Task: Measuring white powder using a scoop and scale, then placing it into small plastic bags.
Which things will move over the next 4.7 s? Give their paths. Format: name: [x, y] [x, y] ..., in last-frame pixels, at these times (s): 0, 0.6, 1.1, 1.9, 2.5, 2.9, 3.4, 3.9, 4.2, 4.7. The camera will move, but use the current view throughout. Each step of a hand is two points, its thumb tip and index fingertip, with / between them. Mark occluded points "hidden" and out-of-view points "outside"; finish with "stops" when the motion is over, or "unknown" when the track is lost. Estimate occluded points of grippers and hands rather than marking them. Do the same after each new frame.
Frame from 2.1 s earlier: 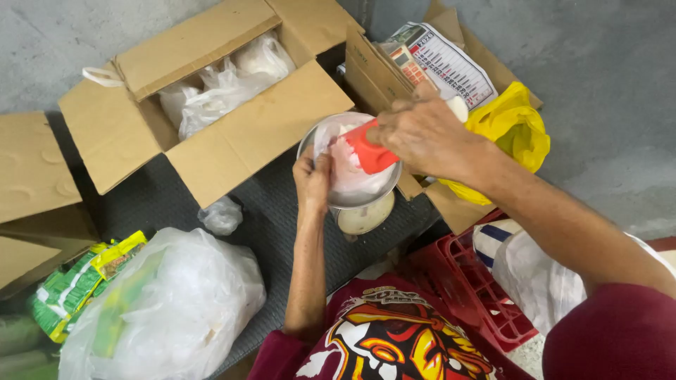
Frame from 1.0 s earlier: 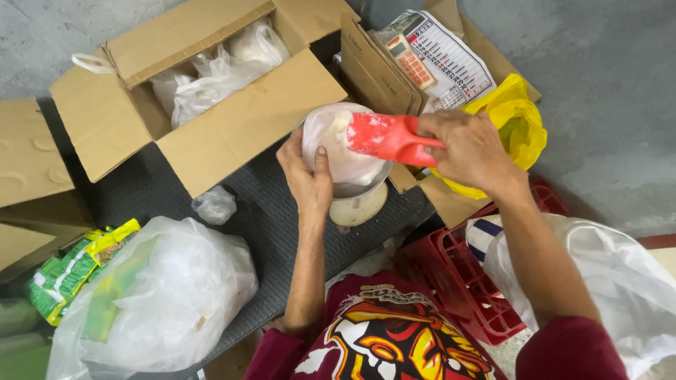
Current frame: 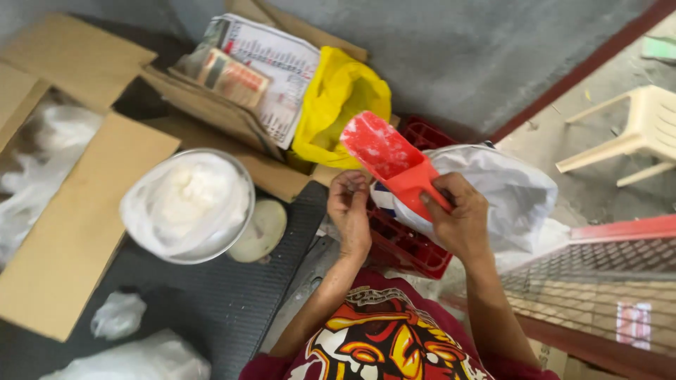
red plastic scoop: [394, 164] [498, 207] [467, 217] [467, 203] [471, 194] [475, 184] [488, 169] [484, 186] [486, 171] [362, 155]
white sack with blue stripe: [488, 198] [480, 197] [483, 192] [497, 195] [502, 203] [498, 184] [489, 174] [479, 176] [469, 202] [345, 318]
left hand: [361, 184]/[356, 176] [446, 195]/[427, 155] [425, 183]/[422, 164] [457, 173]/[458, 153] [488, 208]/[492, 182] [446, 136]/[439, 126] [450, 147]/[442, 125] [426, 131]/[418, 124] [425, 146]/[419, 133] [284, 184]/[280, 167]
right hand: [426, 195]/[438, 190] [515, 228]/[523, 221] [480, 232]/[487, 228] [472, 219]/[477, 211] [456, 213]/[456, 210] [489, 210]/[495, 207] [502, 193]/[510, 193] [503, 218]/[512, 217] [510, 204]/[523, 206] [403, 175]/[416, 164]

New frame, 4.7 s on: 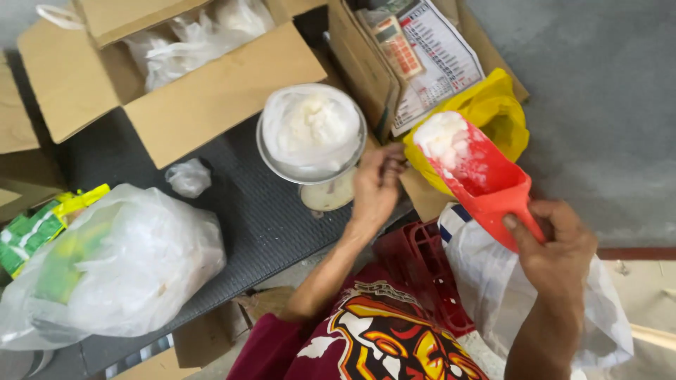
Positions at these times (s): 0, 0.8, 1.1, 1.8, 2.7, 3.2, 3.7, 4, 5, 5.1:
red plastic scoop: [481, 177] [314, 129] [290, 125] [285, 132] [303, 136] [316, 131] [321, 125] [305, 125] [310, 121] [308, 119]
small clear plastic bag of white powder: [311, 129] [299, 140] [294, 140] [285, 140] [288, 143] [301, 145] [306, 146] [310, 146] [294, 143] [295, 143]
left hand: [392, 162]/[400, 145] [268, 133]/[276, 135] [260, 126]/[265, 126] [253, 130]/[259, 124] [260, 136]/[267, 131] [286, 153]/[288, 151] [291, 179]/[302, 148] [292, 157]/[310, 139] [278, 152]/[283, 136] [275, 126]/[283, 126]
right hand: [511, 218]/[532, 215] [353, 135]/[334, 129] [311, 142]/[306, 141] [312, 135]/[303, 138] [332, 151]/[323, 150] [362, 137]/[343, 132] [349, 112]/[329, 111] [328, 104]/[310, 108] [340, 103]/[317, 102] [331, 106]/[313, 103]

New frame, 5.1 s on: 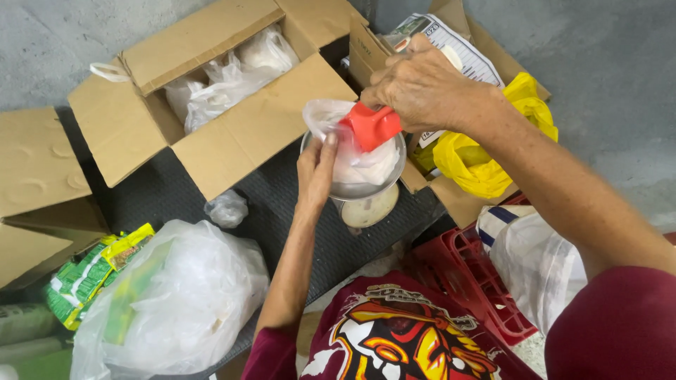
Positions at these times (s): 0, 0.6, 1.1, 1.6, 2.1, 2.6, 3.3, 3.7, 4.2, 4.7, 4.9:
red plastic scoop: [371, 125] [392, 117] [409, 120] [469, 130] [643, 206] [612, 269] [578, 258] [562, 241] [597, 238] [639, 254] [633, 240]
small clear plastic bag of white powder: [353, 151] [350, 142] [354, 144] [348, 136] stops
white sack with blue stripe: [537, 264] [537, 264] [537, 264] [537, 264] [537, 264] outside outside outside outside [661, 236] [611, 250]
left hand: [334, 137]/[339, 137] [322, 149]/[324, 135] [343, 151]/[337, 134] [398, 145]/[383, 119] [525, 195]/[527, 181] [580, 246]/[564, 208] [565, 237]/[555, 204] [570, 240]/[560, 210] [580, 199]/[569, 181] [572, 197]/[556, 182] [567, 208]/[552, 191]
right hand: [393, 110]/[375, 109] [428, 101]/[405, 99] [453, 113]/[429, 108] [514, 154]/[511, 137] outside [631, 296]/[640, 289] [582, 279]/[591, 269] [559, 248]/[575, 240] [610, 277]/[621, 274] [665, 303]/outside [667, 287]/outside

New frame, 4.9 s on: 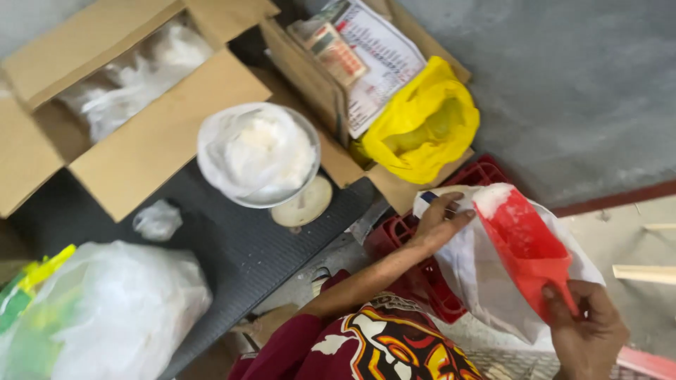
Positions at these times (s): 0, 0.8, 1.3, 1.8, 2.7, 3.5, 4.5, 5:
red plastic scoop: [524, 245] [301, 160] [205, 163] [202, 157] [304, 160] [532, 283] [470, 300] hidden
small clear plastic bag of white powder: [257, 151] [257, 151] [231, 166] [227, 165] [236, 154] stops
white sack with blue stripe: [496, 264] [419, 292] [419, 292] [419, 292] [419, 292] [510, 249] [491, 271] [485, 254]
left hand: [472, 214]/[462, 196] [190, 182]/[127, 169] [193, 172]/[193, 152] [185, 172]/[183, 149] [222, 178]/[202, 155] [444, 226]/[446, 207] [367, 219]/[363, 199] [242, 215]/[231, 201]
right hand: [550, 289]/[559, 296] [350, 175]/[354, 158] [242, 184]/[240, 188] [245, 183]/[240, 182] [347, 183]/[354, 176] [557, 320]/[563, 320] [453, 246]/[470, 226] [518, 211]/[521, 197]

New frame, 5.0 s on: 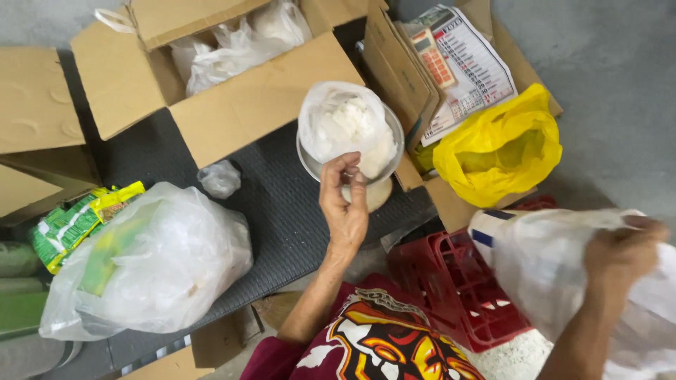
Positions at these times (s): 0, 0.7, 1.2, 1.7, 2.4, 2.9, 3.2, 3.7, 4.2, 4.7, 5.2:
small clear plastic bag of white powder: [345, 127] [345, 127] [352, 138] [364, 123] [351, 116] [344, 115] [359, 124] [359, 122] [381, 120] [360, 126] [361, 133]
white sack with blue stripe: [576, 280] [527, 244] stops
left hand: [360, 176]/[356, 160] [309, 168]/[285, 137] [346, 153]/[323, 104] [351, 117]/[346, 109] [345, 100]/[338, 85] [335, 80]/[335, 76] [352, 76]/[354, 71] [333, 131]/[329, 128] [360, 119]/[357, 115] [343, 140]/[316, 112] [384, 134]/[366, 115]
right hand: [615, 247]/[624, 233] [510, 195]/[519, 182] [371, 134]/[377, 115] [388, 87]/[375, 78] [369, 82]/[357, 82] [378, 85]/[357, 52] [358, 149]/[359, 93] [357, 96]/[358, 82] [388, 86]/[395, 66] [359, 92]/[361, 73] [332, 93]/[321, 73]

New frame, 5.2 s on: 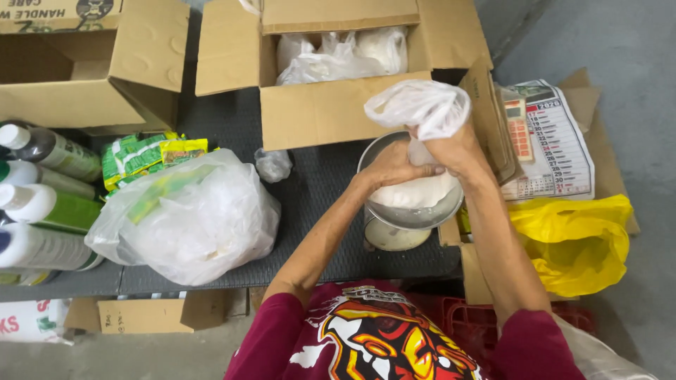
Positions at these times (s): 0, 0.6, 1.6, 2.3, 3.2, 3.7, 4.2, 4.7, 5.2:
small clear plastic bag of white powder: [419, 169] [427, 173] [423, 174] [410, 179] [413, 181] [409, 182] [416, 181] stops
left hand: [441, 179]/[430, 155] [428, 159]/[429, 166] [422, 161]/[421, 167] [422, 172]/[431, 168] [425, 164]/[420, 151] [419, 162]/[416, 150] [418, 149]/[420, 144] [408, 173]/[413, 165] [411, 176]/[415, 171]
right hand: [409, 124]/[407, 104] [493, 65]/[508, 40] [544, 30]/[554, 9] [472, 141]/[471, 150] [468, 147]/[457, 113] [504, 174]/[502, 178] [337, 183]/[329, 180] [328, 244]/[320, 227] [405, 141]/[418, 140]

